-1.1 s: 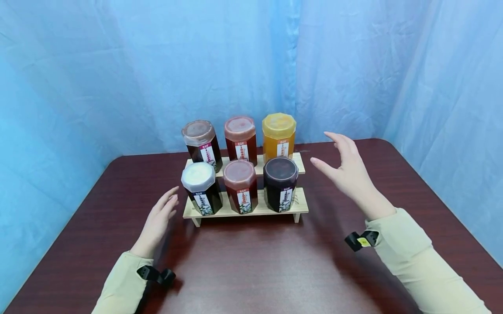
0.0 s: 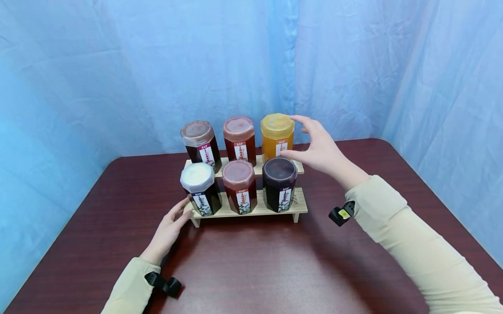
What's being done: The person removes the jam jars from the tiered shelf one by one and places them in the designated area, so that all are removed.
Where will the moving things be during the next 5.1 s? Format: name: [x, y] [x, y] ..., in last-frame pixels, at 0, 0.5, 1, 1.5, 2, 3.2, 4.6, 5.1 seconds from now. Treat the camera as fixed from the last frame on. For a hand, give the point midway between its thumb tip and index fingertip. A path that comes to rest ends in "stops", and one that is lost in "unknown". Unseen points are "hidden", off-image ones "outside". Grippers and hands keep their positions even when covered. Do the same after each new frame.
yellow jam jar: [277, 137] [278, 137] [278, 136] [277, 136] [279, 137] [302, 139] [351, 155] [370, 163]
right hand: [288, 135] [281, 135] [278, 135] [278, 135] [279, 134] [308, 134] [359, 147] [375, 155]

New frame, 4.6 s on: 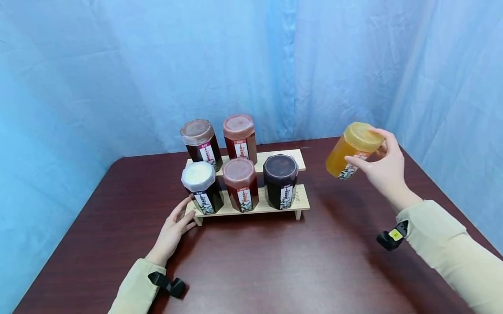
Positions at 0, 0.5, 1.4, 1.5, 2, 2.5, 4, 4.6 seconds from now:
yellow jam jar: [353, 151] [372, 158] [391, 166] [394, 166] [402, 166] [406, 164] stops
right hand: [361, 142] [378, 150] [393, 157] [396, 157] [406, 157] [410, 155] [413, 154] [418, 152]

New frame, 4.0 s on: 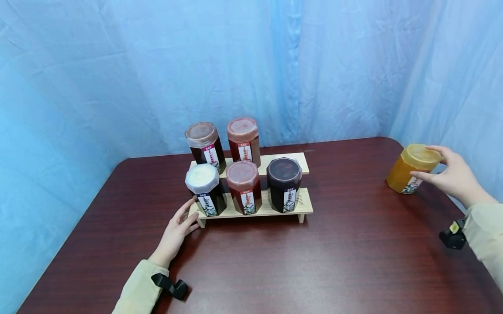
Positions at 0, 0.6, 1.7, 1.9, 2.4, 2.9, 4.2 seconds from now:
right hand: [419, 158] [424, 157] [363, 167] [348, 165] [324, 159] [301, 145] [254, 132]

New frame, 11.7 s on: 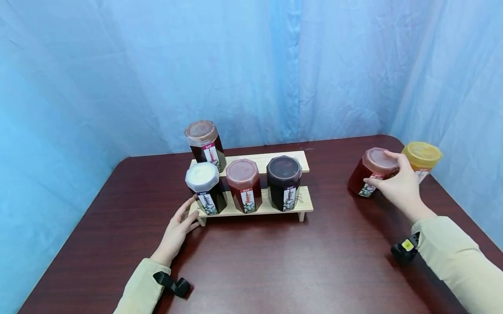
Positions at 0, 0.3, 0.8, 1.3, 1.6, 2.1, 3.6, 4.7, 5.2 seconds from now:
right hand: [378, 163] [379, 164] [377, 163] [377, 163] [377, 161] [378, 159] [390, 161] [367, 179] [350, 170]

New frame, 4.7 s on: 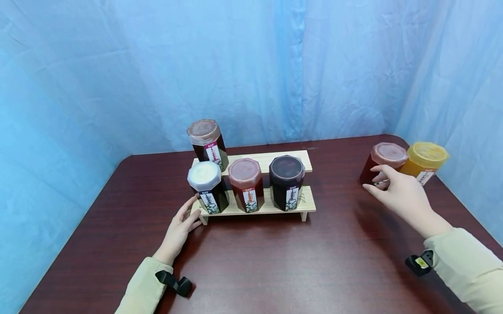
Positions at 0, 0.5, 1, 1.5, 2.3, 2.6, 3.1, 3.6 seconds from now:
right hand: [371, 179] [353, 170] [329, 161] [312, 163] [263, 167] [246, 159] [228, 142] [218, 132]

